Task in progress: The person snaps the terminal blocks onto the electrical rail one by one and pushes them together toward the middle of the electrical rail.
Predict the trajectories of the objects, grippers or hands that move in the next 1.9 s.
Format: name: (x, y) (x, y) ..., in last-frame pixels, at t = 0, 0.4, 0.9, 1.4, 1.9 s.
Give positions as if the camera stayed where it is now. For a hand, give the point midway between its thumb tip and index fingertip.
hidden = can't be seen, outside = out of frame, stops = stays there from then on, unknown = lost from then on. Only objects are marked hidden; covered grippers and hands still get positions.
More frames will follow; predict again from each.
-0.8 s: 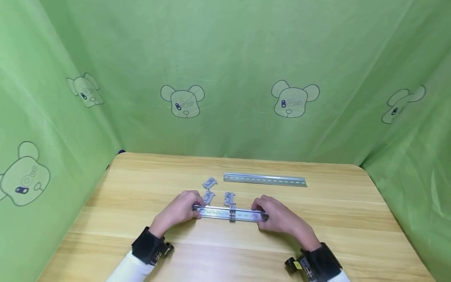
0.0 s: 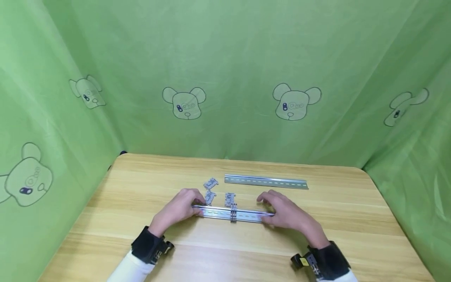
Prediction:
left hand: (216, 208) (233, 182) (250, 177) (250, 180) (244, 178)
right hand: (270, 209) (291, 188) (297, 183) (297, 186) (294, 186)

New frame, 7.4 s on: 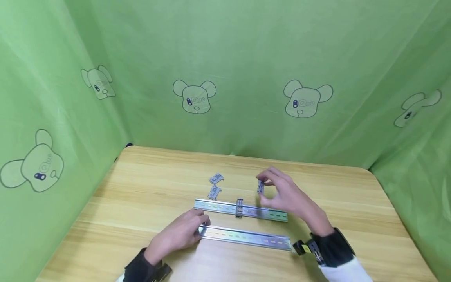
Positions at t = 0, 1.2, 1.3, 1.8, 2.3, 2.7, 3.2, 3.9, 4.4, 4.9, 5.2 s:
grey terminal block: (261, 187) (293, 236) (293, 238) (293, 243) (292, 242) (287, 242) (272, 240) (249, 238) (240, 236) (233, 236) (234, 236)
right hand: (268, 188) (301, 236) (302, 238) (303, 243) (302, 244) (299, 244) (282, 241) (259, 236) (249, 234) (243, 233) (243, 233)

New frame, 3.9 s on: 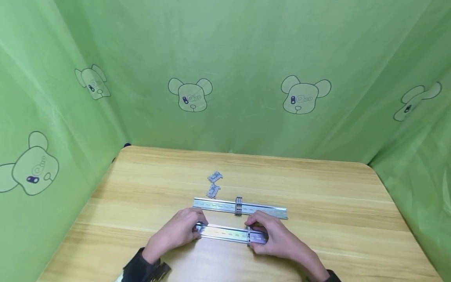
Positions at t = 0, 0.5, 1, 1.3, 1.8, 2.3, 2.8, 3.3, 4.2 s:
grey terminal block: (249, 236) (240, 234) (234, 234) stops
grey terminal block: (214, 191) (214, 191) (214, 191) (214, 191) (214, 191) (214, 191) (208, 192) (216, 191) (234, 189)
right hand: (259, 234) (249, 232) (243, 231) (243, 231) (247, 215) (222, 190) (222, 191) (222, 191) (242, 189)

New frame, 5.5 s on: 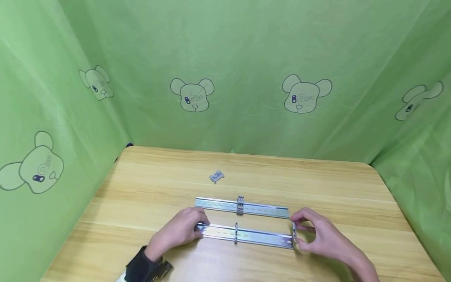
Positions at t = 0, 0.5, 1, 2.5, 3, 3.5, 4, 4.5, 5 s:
grey terminal block: (294, 230) (297, 240) (291, 240) (259, 236) (248, 235) (242, 234) stops
right hand: (303, 230) (308, 240) (303, 240) (270, 235) (259, 233) (252, 232) (250, 232) (252, 228) (239, 180)

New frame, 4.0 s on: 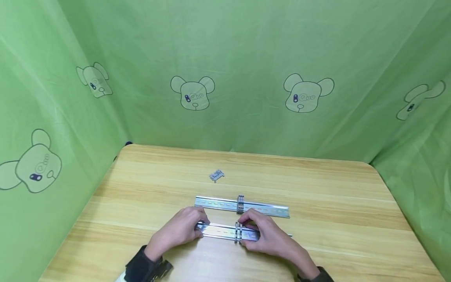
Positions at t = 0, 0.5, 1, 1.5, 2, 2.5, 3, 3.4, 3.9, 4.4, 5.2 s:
grey terminal block: (216, 175) (216, 175) (216, 175) (216, 175) (212, 176) (207, 177) (226, 177) (246, 191) (277, 211) (291, 227) (296, 239)
right hand: (251, 231) (252, 228) (239, 180) (226, 171) (223, 176) (222, 178) (234, 177) (255, 191) (285, 212) (302, 228) (307, 240)

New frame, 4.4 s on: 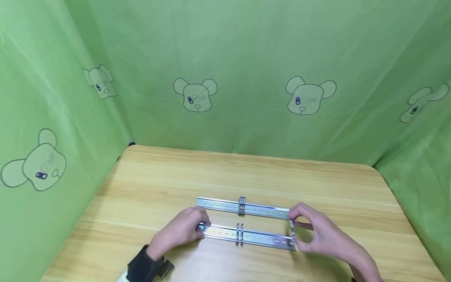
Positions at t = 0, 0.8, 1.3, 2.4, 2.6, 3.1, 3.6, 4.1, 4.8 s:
grey terminal block: (292, 229) (297, 241) (296, 241) (288, 241) (281, 239) (268, 237) (255, 235) (248, 233) (242, 233)
right hand: (303, 230) (309, 242) (307, 243) (298, 241) (293, 240) (277, 237) (265, 235) (257, 233) (252, 232)

